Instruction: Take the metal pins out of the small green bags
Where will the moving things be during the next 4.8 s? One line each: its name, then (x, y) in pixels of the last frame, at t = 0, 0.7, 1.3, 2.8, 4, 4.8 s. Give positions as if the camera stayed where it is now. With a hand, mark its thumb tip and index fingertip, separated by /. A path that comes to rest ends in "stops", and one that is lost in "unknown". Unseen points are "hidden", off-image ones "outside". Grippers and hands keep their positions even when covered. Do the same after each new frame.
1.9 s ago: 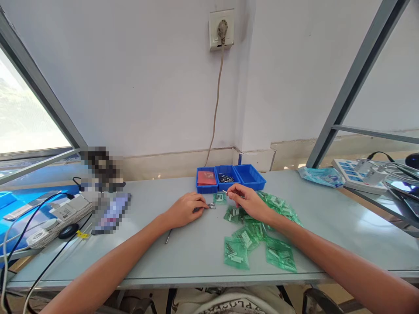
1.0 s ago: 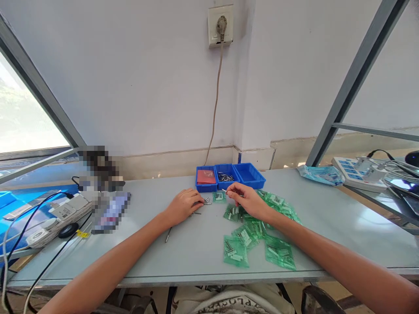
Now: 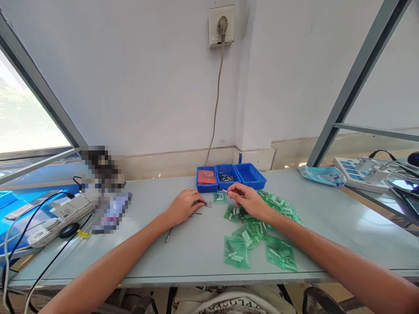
small metal pin: (226, 191) (225, 191) (227, 189) (222, 192) (216, 210) (213, 208)
left hand: (204, 203)/(204, 204) (204, 203)/(204, 204) (204, 203)/(204, 205) (207, 205)/(206, 206) (205, 208)/(204, 209) (210, 210)/(205, 208)
right hand: (228, 192)/(229, 196) (229, 192)/(229, 195) (230, 189)/(229, 195) (227, 192)/(225, 195) (222, 211)/(221, 213) (224, 208)/(215, 211)

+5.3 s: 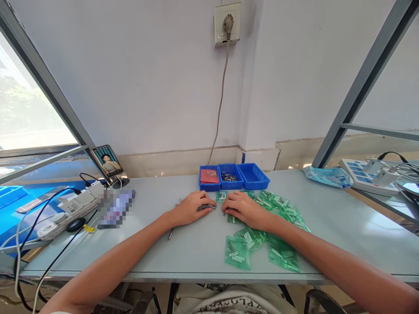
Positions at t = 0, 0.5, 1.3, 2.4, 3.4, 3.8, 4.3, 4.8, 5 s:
small metal pin: (221, 199) (227, 192) (231, 184) (231, 184) (229, 187) stops
right hand: (225, 210)/(223, 213) (230, 194)/(228, 195) (235, 186)/(233, 188) (235, 187)/(233, 188) (231, 190)/(233, 191) (233, 188)/(232, 192) (234, 187)/(233, 189) (231, 191)/(234, 194) (233, 188)/(233, 194)

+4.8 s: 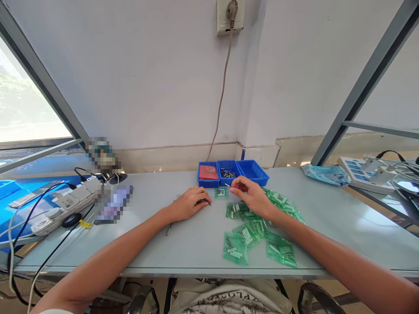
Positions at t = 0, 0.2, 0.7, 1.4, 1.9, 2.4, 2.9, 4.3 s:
small metal pin: (228, 186) (230, 184) (232, 184) (240, 182) (238, 180) (212, 203) (217, 201) (229, 189)
left hand: (209, 202)/(212, 204) (208, 202)/(211, 204) (208, 202)/(211, 203) (209, 203)/(211, 204) (209, 203)/(205, 201) (210, 203)/(209, 203) (209, 202)/(208, 204) (206, 193)/(206, 195)
right hand: (231, 187)/(234, 190) (232, 184)/(232, 191) (232, 185)/(236, 188) (240, 177)/(244, 183) (240, 175)/(240, 182) (222, 215)/(213, 213) (224, 204)/(218, 207) (231, 191)/(230, 194)

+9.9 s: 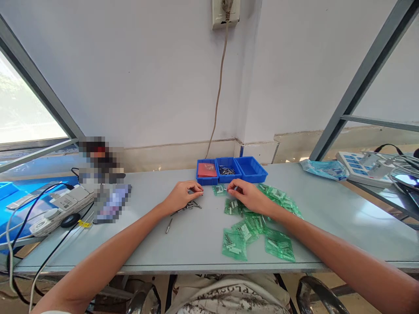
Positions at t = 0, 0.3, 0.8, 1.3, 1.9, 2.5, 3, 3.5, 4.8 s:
small metal pin: (227, 189) (227, 188) (228, 183) (231, 178) stops
right hand: (230, 189)/(229, 193) (230, 189)/(229, 193) (232, 185)/(231, 188) (234, 179)/(233, 182) stops

